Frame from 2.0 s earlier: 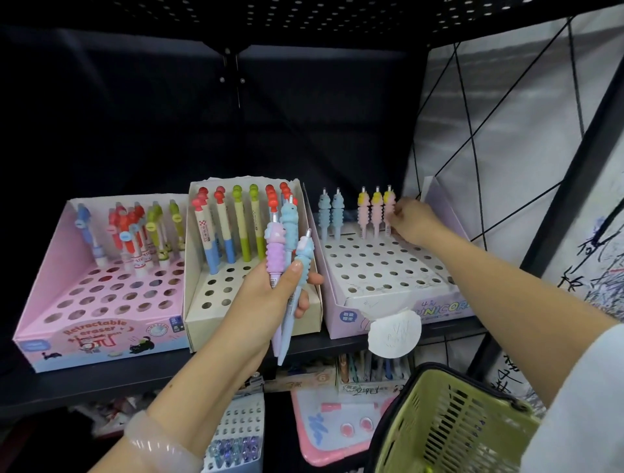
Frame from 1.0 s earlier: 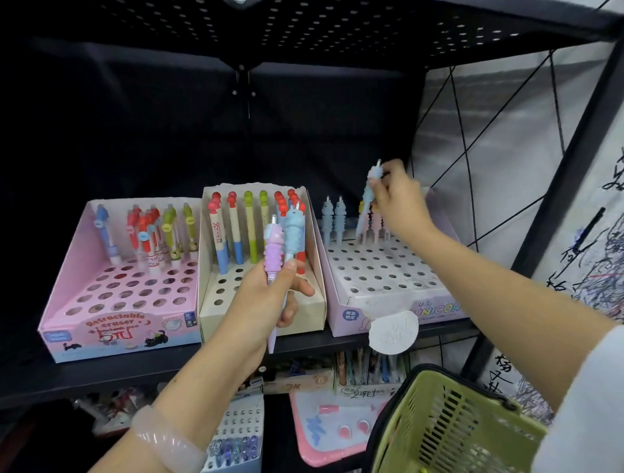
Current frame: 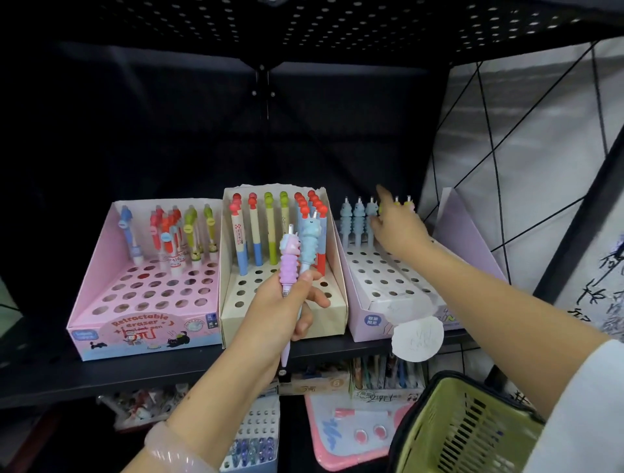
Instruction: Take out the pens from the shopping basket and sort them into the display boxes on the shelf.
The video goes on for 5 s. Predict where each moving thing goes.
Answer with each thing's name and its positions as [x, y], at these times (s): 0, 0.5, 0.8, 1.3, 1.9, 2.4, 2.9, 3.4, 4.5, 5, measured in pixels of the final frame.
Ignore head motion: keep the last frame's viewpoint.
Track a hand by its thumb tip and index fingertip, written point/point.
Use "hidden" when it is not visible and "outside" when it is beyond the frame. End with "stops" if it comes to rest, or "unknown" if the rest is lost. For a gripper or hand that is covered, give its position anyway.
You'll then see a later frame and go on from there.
light blue unicorn pen: [309, 252] [321, 248] [391, 202] [356, 221] [350, 229] stops
purple unicorn pen: [289, 281] [301, 279] [305, 271] [303, 267] [278, 266] [234, 269] [426, 193] [425, 210] [420, 216] [420, 216]
left hand: [306, 269]/[320, 273] [319, 261]/[335, 261] [328, 259]/[326, 273] [303, 260]/[315, 264] [275, 264]/[289, 261] [236, 264]/[248, 266] [336, 256]/[338, 228] [365, 257]/[371, 231] outside/[461, 463] outside
right hand: [374, 210]/[380, 182] [320, 228]/[307, 238] [408, 172]/[400, 179] [355, 204]/[358, 208] [354, 216]/[362, 218] [230, 230]/[230, 231] [435, 157]/[437, 161] [428, 193]/[430, 189] outside outside

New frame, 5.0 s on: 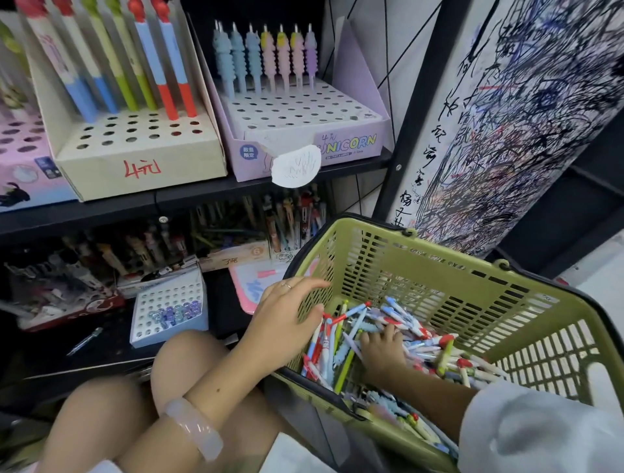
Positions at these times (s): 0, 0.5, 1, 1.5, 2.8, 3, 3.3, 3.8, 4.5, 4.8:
green and white eraser pen: hidden hidden hidden [260, 171] outside outside outside [2, 63] [10, 63] [13, 63]
light blue unicorn pen: hidden hidden [334, 263] [221, 221] outside outside outside outside [19, 116] outside
pink unicorn pen: hidden hidden hidden hidden hidden hidden hidden hidden outside [88, 75]
purple unicorn pen: hidden [387, 308] [310, 226] [178, 178] outside outside outside outside outside [79, 43]
left hand: [321, 300]/[333, 280] [323, 296]/[335, 278] [348, 265]/[338, 219] [231, 215]/[228, 204] outside outside outside outside [8, 70]/[15, 82] [119, 70]/[118, 79]
right hand: [361, 371]/[367, 333] [368, 310]/[376, 288] [322, 212]/[304, 209] [247, 170]/[221, 143] outside outside outside [29, 45]/[1, 44] outside outside

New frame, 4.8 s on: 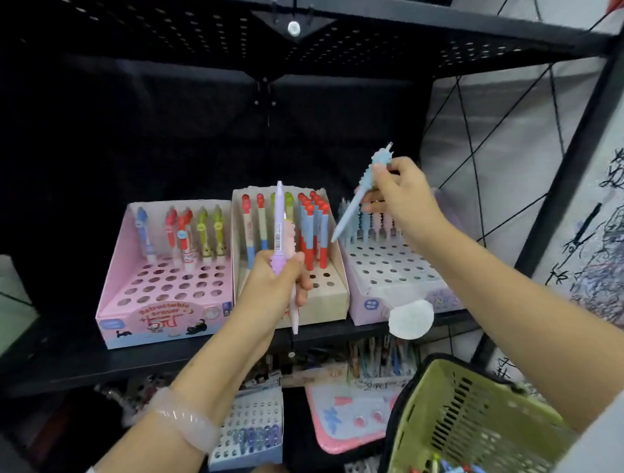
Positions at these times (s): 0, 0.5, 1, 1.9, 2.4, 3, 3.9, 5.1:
light blue unicorn pen: [362, 193] [366, 215] [357, 227] stops
pink unicorn pen: [291, 265] [301, 261] [301, 264] [392, 214] [391, 210] [382, 227] stops
purple unicorn pen: [279, 236] [285, 241] [278, 246] [310, 243] [328, 240] [319, 247] [286, 257] [420, 208]
left hand: [298, 251]/[296, 257] [304, 252]/[306, 248] [299, 261]/[300, 260] [329, 261]/[323, 271] [327, 256]/[334, 262] [321, 263]/[328, 268] [277, 248]/[275, 250] [388, 244]/[394, 225]
right hand: [377, 163]/[374, 171] [365, 199]/[375, 203] [355, 223]/[364, 223] [409, 184]/[402, 194] [395, 190]/[400, 193] [387, 225]/[392, 222] [293, 247]/[282, 222] [424, 203]/[424, 209]

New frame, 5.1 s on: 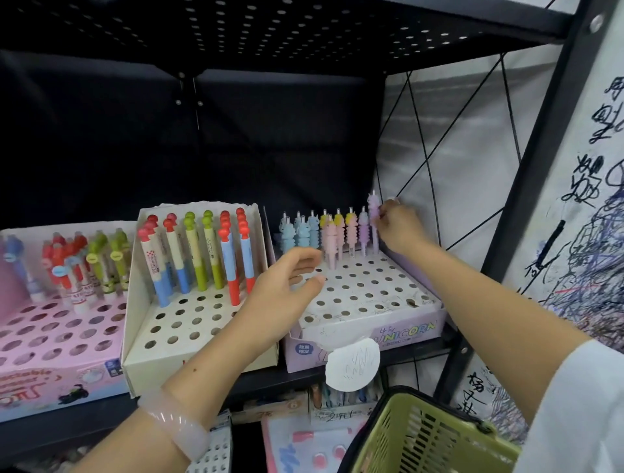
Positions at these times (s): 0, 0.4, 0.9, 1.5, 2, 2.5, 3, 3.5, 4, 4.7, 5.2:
red and blue pen: hidden hidden hidden hidden hidden outside outside outside outside outside [417, 431]
green and cream pen: hidden hidden hidden hidden hidden hidden outside outside outside [438, 472] [404, 413]
light blue unicorn pen: hidden hidden hidden hidden hidden hidden hidden outside hidden hidden [413, 438]
left hand: [323, 273]/[329, 249] [322, 278]/[329, 256] [365, 468]/[383, 455] outside outside outside outside outside outside outside outside
right hand: [379, 214]/[381, 220] [385, 237]/[383, 239] [420, 460]/outside outside outside outside outside outside outside [461, 460]/[438, 438] [399, 323]/[381, 354]

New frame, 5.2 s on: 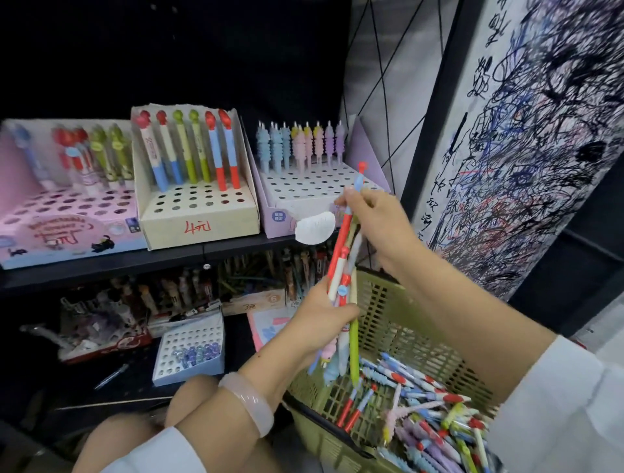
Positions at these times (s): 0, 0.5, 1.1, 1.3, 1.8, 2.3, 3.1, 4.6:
red and blue pen: [346, 220] [221, 119] [184, 154] [180, 154] [108, 138] stops
green and cream pen: [354, 327] [234, 272] [192, 266] [183, 268] [168, 250] [176, 131] [173, 141] [177, 149]
green and cream pen: [348, 249] [150, 187] [57, 180] [40, 180] [0, 178] outside outside [19, 71]
light blue unicorn pen: [353, 263] [214, 218] [162, 212] [153, 212] [134, 209] [112, 197] [110, 207] [143, 207]
bunch of assorted pens: [334, 312] [212, 274] [171, 270] [162, 272] [145, 269] [124, 258] [120, 264] [143, 264]
left hand: [356, 306]/[358, 291] [235, 252]/[230, 245] [192, 248]/[184, 247] [186, 249]/[173, 251] [163, 244]/[161, 243] [141, 237]/[135, 232] [141, 244]/[136, 233] [161, 245]/[164, 229]
right hand: [345, 183]/[332, 204] [232, 95]/[240, 124] [208, 156]/[223, 174] [207, 148]/[226, 167] [146, 202]/[154, 218] [169, 98]/[178, 101] [181, 111]/[181, 122] [183, 71]/[195, 66]

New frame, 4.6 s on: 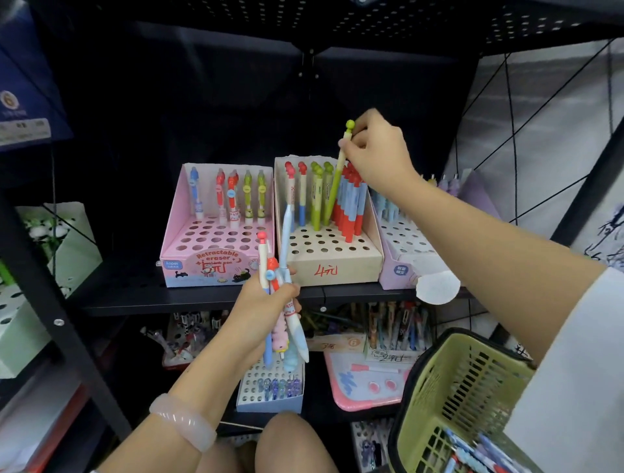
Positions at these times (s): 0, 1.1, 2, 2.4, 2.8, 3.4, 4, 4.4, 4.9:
green and cream pen: [337, 173] [328, 195] [332, 191] stops
light blue unicorn pen: [285, 249] [286, 248] [284, 246] [273, 242] [284, 240] [252, 220] [314, 247] [422, 180] [414, 187]
bunch of assorted pens: [278, 301] [279, 300] [280, 301] [269, 298] [268, 302] [228, 277] [288, 275] [325, 270] [321, 268]
left hand: [295, 286]/[298, 271] [295, 286]/[298, 270] [295, 284]/[298, 266] [288, 278]/[291, 263] [284, 281]/[288, 259] [246, 240]/[249, 244] [311, 249]/[306, 261] [338, 237]/[337, 255] [331, 236]/[331, 252]
right hand: [341, 134]/[352, 131] [340, 168]/[329, 146] [345, 182]/[348, 162] [307, 219]/[280, 198] [321, 228]/[298, 218] [253, 244]/[256, 263] [320, 226]/[308, 233] [439, 161]/[427, 168] [421, 170]/[426, 177]

